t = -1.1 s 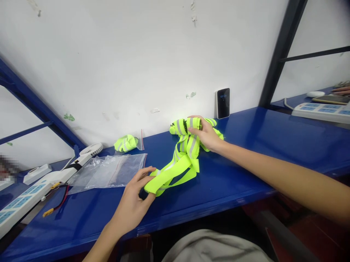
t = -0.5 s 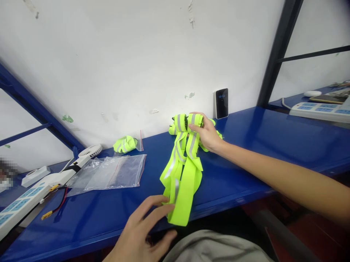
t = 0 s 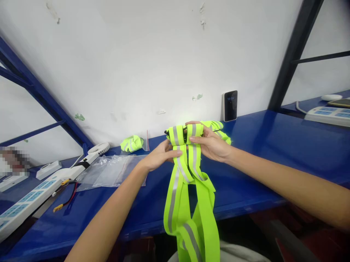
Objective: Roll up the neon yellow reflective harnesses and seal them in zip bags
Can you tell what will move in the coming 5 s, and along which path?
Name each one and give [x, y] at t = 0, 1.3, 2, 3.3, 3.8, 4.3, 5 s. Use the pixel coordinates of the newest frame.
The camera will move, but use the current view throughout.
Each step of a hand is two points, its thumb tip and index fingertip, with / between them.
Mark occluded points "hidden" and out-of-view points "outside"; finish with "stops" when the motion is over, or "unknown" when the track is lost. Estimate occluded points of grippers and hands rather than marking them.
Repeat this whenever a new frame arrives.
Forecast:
neon yellow reflective harness: [187, 171] [179, 158] [180, 159] [184, 150] [183, 156] [185, 151] [179, 152]
left hand: [180, 147]/[182, 135] [178, 147]/[175, 136] [179, 150]/[179, 143] [174, 143]/[179, 139] [180, 148]/[182, 143] [178, 146]/[180, 143] [176, 143]/[175, 139]
right hand: [189, 139]/[187, 124] [186, 147]/[180, 139] [182, 152]/[179, 136] [191, 130]/[189, 131] [186, 139]/[184, 138] [190, 133]/[188, 128] [186, 139]/[183, 128]

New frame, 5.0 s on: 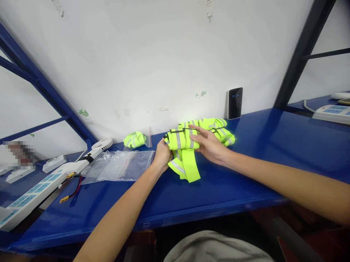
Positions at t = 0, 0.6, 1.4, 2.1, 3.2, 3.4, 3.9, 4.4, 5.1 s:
neon yellow reflective harness: [183, 148] [186, 145] [180, 144] [188, 148] [190, 142] stops
left hand: [180, 140]/[179, 136] [183, 140]/[182, 131] [180, 144]/[178, 136] [190, 157]/[189, 138] [192, 145]/[193, 147] [196, 148]/[197, 150] [200, 152]/[198, 151] stops
right hand: [190, 136]/[187, 125] [192, 139]/[188, 123] [191, 147]/[181, 132] [187, 140]/[182, 140] [191, 134]/[186, 132] [191, 135]/[187, 130] [191, 133]/[189, 130] stops

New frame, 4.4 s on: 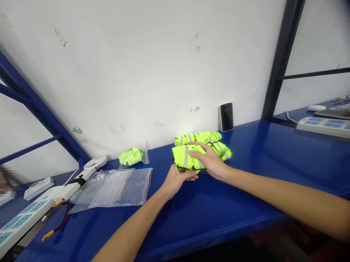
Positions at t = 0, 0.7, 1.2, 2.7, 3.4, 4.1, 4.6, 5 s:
neon yellow reflective harness: [188, 157] [187, 159] [184, 157] [177, 175] [180, 183] [175, 179] [172, 185] [169, 188]
clear zip bag: [122, 187] [122, 187] [122, 187] [147, 178] [151, 180] [143, 181] [142, 180] [146, 179]
left hand: [198, 172]/[196, 168] [200, 173]/[197, 169] [191, 161]/[191, 157] [158, 197]/[165, 159] [182, 199]/[186, 171] [176, 193]/[180, 169] [180, 198]/[184, 173] [182, 195]/[185, 171]
right hand: [189, 152]/[187, 144] [188, 152]/[188, 146] [191, 153]/[182, 146] [183, 181]/[172, 178] [183, 190]/[175, 183] [187, 184]/[176, 175] [180, 186]/[175, 184] [181, 190]/[171, 190]

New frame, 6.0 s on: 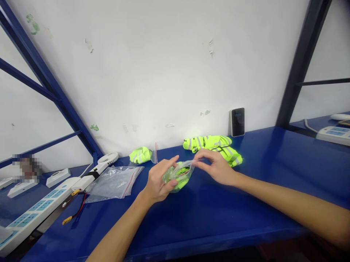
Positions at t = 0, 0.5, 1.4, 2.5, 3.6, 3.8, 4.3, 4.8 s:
neon yellow reflective harness: [177, 177] [187, 195] [187, 202] [191, 217] [180, 203] [176, 197] [165, 190] [165, 188]
clear zip bag: [177, 177] [187, 194] [187, 202] [191, 218] [180, 204] [175, 197] [165, 189] [166, 188]
left hand: [177, 184]/[180, 160] [176, 167]/[179, 169] [177, 167]/[177, 171] [190, 180]/[189, 185] [179, 166]/[180, 169] [173, 163]/[175, 165] [163, 158]/[163, 160] [161, 161]/[164, 159]
right hand: [193, 164]/[194, 164] [195, 169]/[198, 170] [193, 173]/[190, 175] [193, 183]/[195, 187] [190, 174]/[193, 178] [190, 172]/[192, 175] [187, 168]/[191, 173] [190, 170]/[191, 170]

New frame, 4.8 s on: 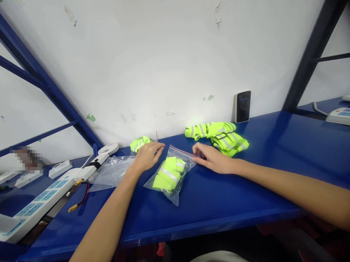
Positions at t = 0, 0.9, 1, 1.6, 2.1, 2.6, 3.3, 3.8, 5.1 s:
neon yellow reflective harness: [169, 175] [156, 144] [152, 140] [156, 139] stops
clear zip bag: [170, 174] [155, 145] [152, 141] [160, 139] stops
neon yellow reflective harness: [204, 130] [204, 130] [204, 130] [200, 129] [182, 157] [181, 163] [190, 171] [192, 184] [184, 186]
left hand: [163, 148]/[165, 147] [151, 146]/[151, 145] [156, 150]/[156, 146] [170, 156]/[175, 147] [178, 165]/[182, 149] [177, 156]/[177, 146] [180, 159]/[178, 143] [174, 145]/[175, 145] [171, 146]/[172, 147]
right hand: [194, 157]/[194, 156] [165, 145]/[154, 143] [159, 143]/[151, 140] [181, 136]/[182, 128] [190, 163]/[175, 149] [191, 169]/[178, 153] [191, 142]/[186, 151] [196, 160]/[182, 147] [192, 163]/[183, 138]

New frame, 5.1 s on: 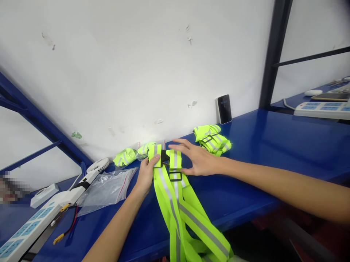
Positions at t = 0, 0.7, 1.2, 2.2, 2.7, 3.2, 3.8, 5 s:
neon yellow reflective harness: [176, 195] [195, 191] [189, 200] [189, 197] [192, 196] [190, 196] [184, 199] [185, 196]
left hand: [159, 155]/[162, 156] [168, 169]/[167, 164] [171, 165]/[171, 160] [168, 158]/[171, 164] [173, 163]/[173, 165] [174, 168]/[171, 158] [169, 159]/[173, 164] [166, 159]/[163, 150]
right hand: [182, 170]/[170, 147] [184, 142]/[190, 151] [177, 153]/[171, 161] [176, 155]/[179, 157] [178, 158]/[178, 156] [181, 159]/[179, 155] [173, 165]/[174, 160] [176, 166]/[172, 155]

